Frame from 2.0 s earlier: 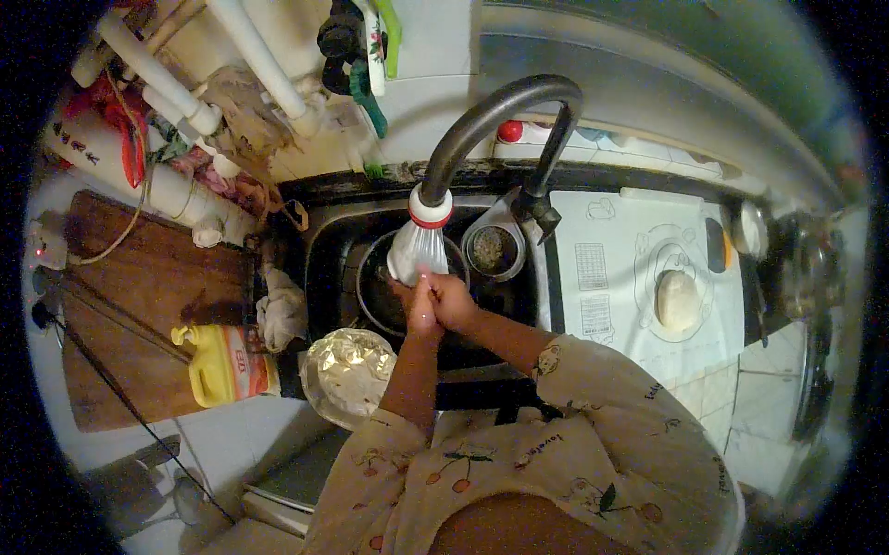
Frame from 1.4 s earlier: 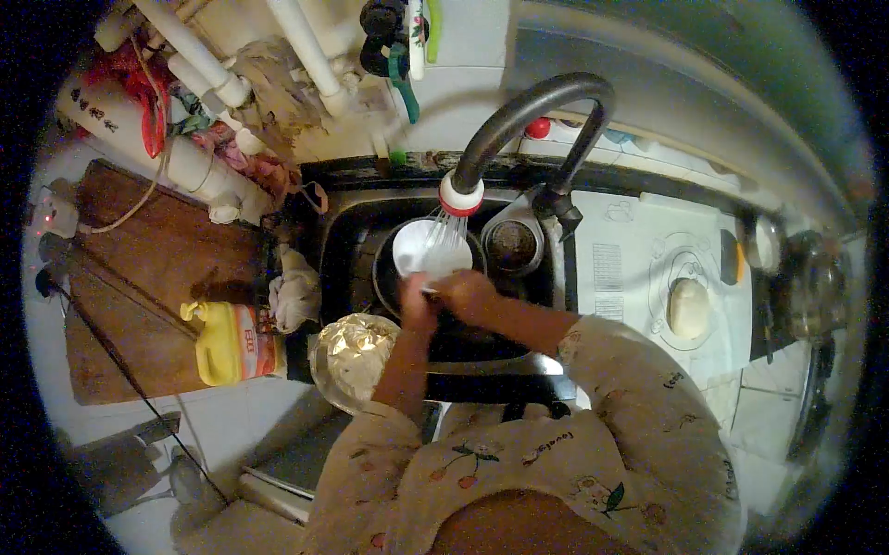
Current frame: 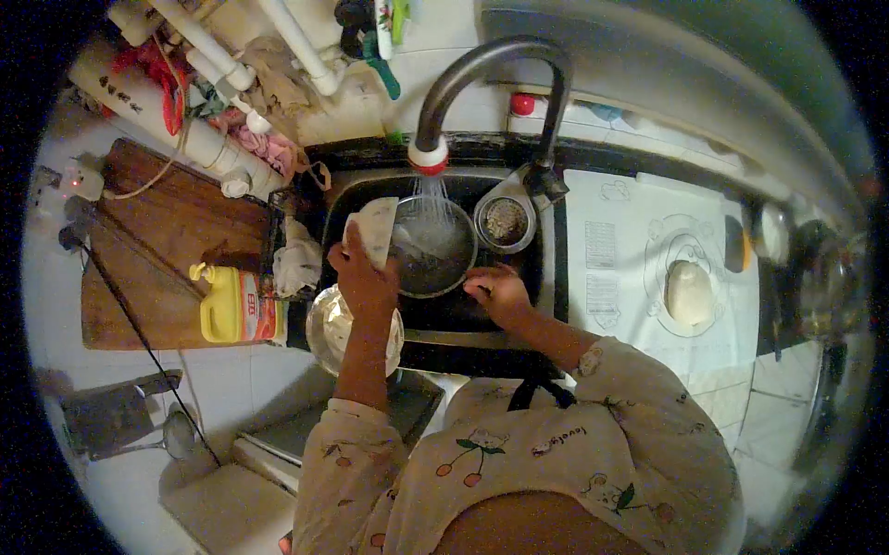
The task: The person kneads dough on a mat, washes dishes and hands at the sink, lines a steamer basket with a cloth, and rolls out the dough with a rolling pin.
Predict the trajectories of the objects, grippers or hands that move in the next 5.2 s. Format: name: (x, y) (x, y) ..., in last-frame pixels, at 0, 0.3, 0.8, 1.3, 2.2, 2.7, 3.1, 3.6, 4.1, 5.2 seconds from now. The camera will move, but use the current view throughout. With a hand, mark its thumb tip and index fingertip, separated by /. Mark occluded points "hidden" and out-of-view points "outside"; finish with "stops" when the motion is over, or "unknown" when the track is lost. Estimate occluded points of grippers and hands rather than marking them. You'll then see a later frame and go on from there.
white ceramic bowl: (372, 230) (387, 244) (403, 269) (475, 322) (702, 395) (680, 348) (662, 352) hidden hidden hidden
cabinet door: hidden hidden hidden (622, 388) (665, 399) (715, 407) (715, 407) (715, 407) (715, 407) (702, 420)
left hand: (387, 258)/(354, 221) (398, 277)/(363, 238) (385, 283)/(355, 275) (464, 359)/(459, 332) (711, 392)/(699, 390) (678, 356)/(672, 354) (665, 358)/(654, 353) (672, 327)/(665, 321) (671, 318)/(665, 312) (649, 435)/(643, 428)
right hand: (471, 290)/(469, 283) (489, 323)/(481, 299) (523, 358)/(522, 332) (680, 388)/(691, 379) (649, 425)/(654, 414) (687, 406)/(689, 400) (673, 323)/(673, 318) (689, 328)/(689, 321) (677, 325)/(678, 319) (749, 432)/(754, 433)

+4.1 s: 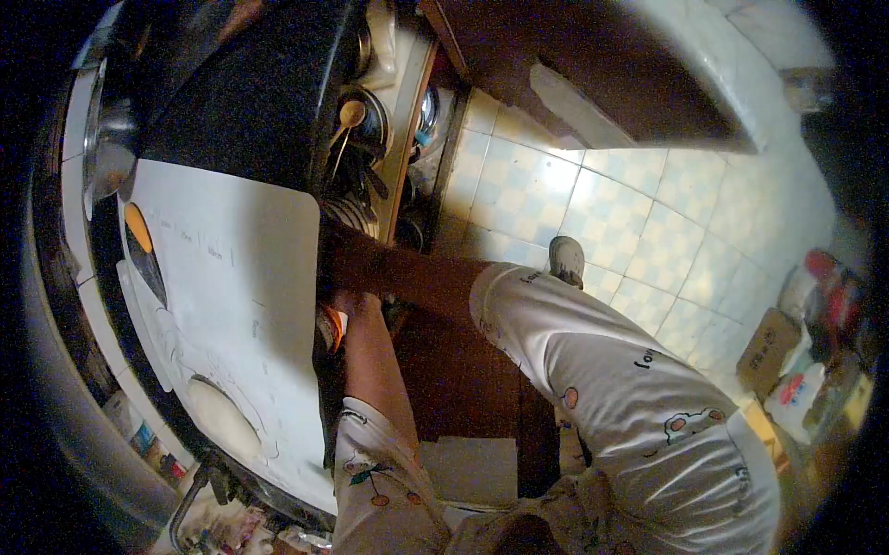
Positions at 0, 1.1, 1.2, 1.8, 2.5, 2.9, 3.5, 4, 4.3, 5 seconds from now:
cabinet door: (590, 76) (560, 70) (548, 86) (431, 276) hidden hidden hidden hidden hidden hidden
cabinet door: (465, 402) (406, 520) (389, 534) (357, 539) hidden hidden hidden hidden hidden hidden
left hand: (341, 252)/(340, 246) (465, 471)/(452, 465) (464, 469)/(444, 458) (381, 493)/(387, 485) (306, 533)/(315, 529) (346, 542)/(349, 537) (267, 537)/(263, 529) (258, 506)/(251, 504) (272, 500)/(278, 494) (289, 501)/(293, 500)
right hand: (347, 253)/(341, 241) (740, 150)/(757, 109) (724, 147)/(739, 101) (535, 316)/(550, 255) (261, 452)/(286, 436) (232, 482)/(220, 470) (231, 524)/(239, 517) (260, 520)/(258, 511) (275, 510)/(278, 508) (243, 501)/(258, 494)

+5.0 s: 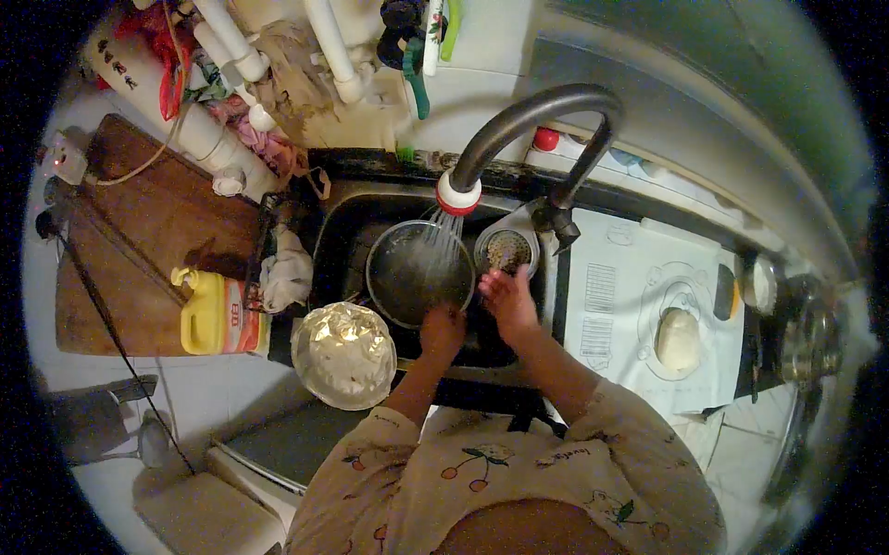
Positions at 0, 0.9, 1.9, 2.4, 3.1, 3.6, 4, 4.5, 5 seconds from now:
left hand: (463, 313)/(455, 315) (452, 311)/(447, 292) (511, 370)/(500, 352) (559, 522)/(546, 519) outside outside outside unknown
right hand: (525, 267)/(489, 272) (477, 324)/(485, 306) (499, 339)/(496, 315) (522, 347)/(506, 345) outside outside outside unknown

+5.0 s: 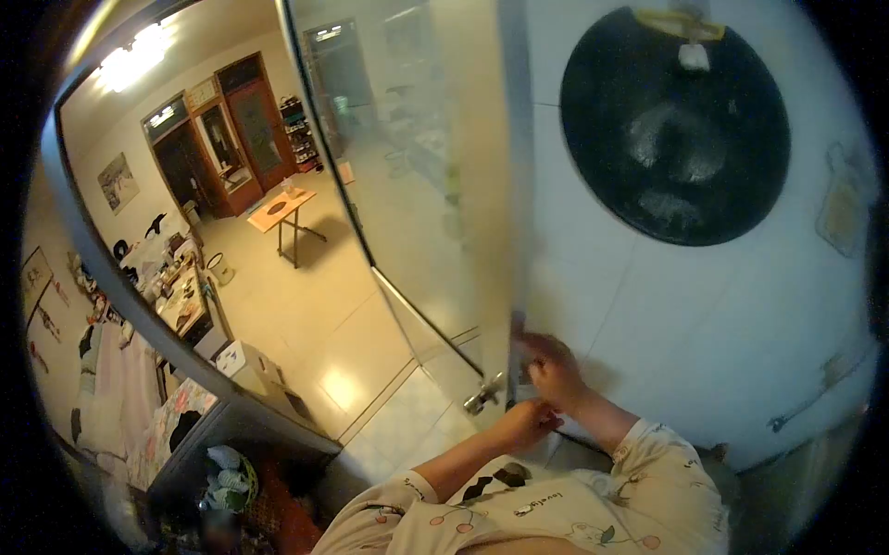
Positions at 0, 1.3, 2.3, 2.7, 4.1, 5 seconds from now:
metal-framed glass door: (424, 236) (316, 337) stops
green towel: hidden (531, 140) (492, 176) (492, 125) (493, 127) (495, 184)
left hand: (555, 422)/(557, 412) (523, 207)/(507, 194) (467, 233)/(451, 217) (450, 120)/(450, 109) (488, 131)/(481, 139) (480, 182)/(461, 178)
right hand: (538, 356)/(524, 335) (649, 173)/(647, 161) (523, 176)/(493, 164) (504, 167)/(480, 150) (523, 158)/(511, 152) (521, 175)/(510, 170)

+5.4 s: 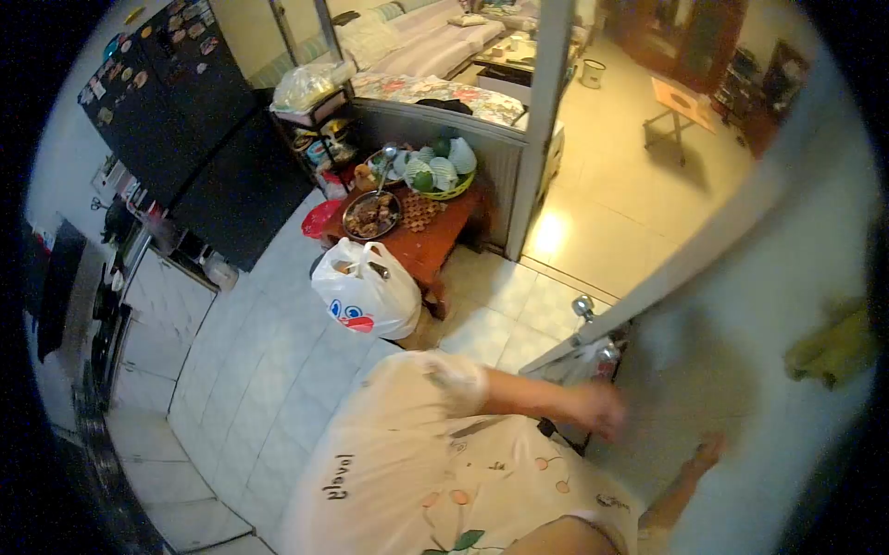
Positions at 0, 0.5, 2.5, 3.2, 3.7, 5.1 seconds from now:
left hand: (602, 436)/(602, 423) (335, 395)/(330, 397) unknown
right hand: (716, 438)/(719, 432) (507, 410)/(511, 410) unknown

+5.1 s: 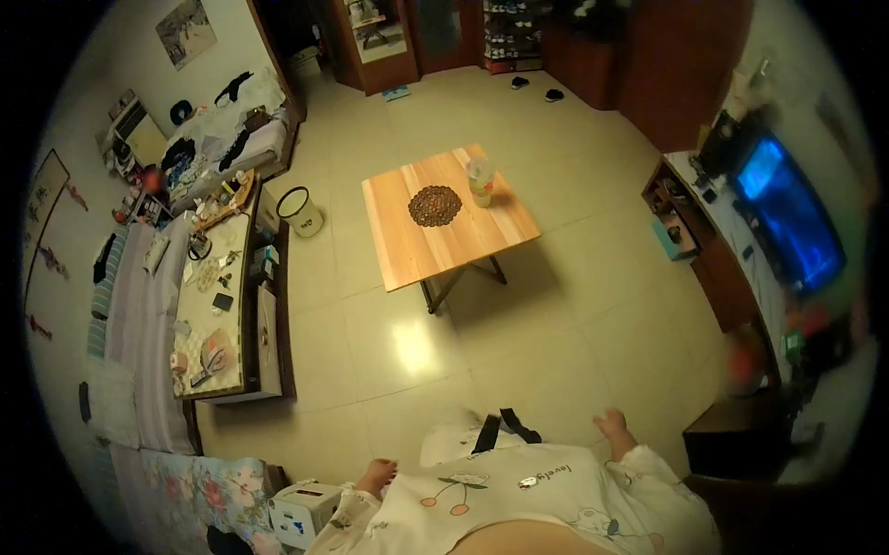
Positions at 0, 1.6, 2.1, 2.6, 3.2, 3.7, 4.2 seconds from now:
plastic cup of green drink: (481, 183) (482, 178) (468, 138) (450, 119) (442, 84) stops
left hand: (395, 460)/(394, 462) (441, 234)/(439, 241) (440, 212)/(450, 220) (385, 254)/(392, 259) (387, 336)/(385, 345) unknown
right hand: (590, 422)/(603, 415) (473, 183)/(484, 169) (459, 147)/(466, 123) (446, 130)/(448, 97) (452, 74)/(441, 56) (444, 63)/(441, 47) (443, 66)/(441, 52)

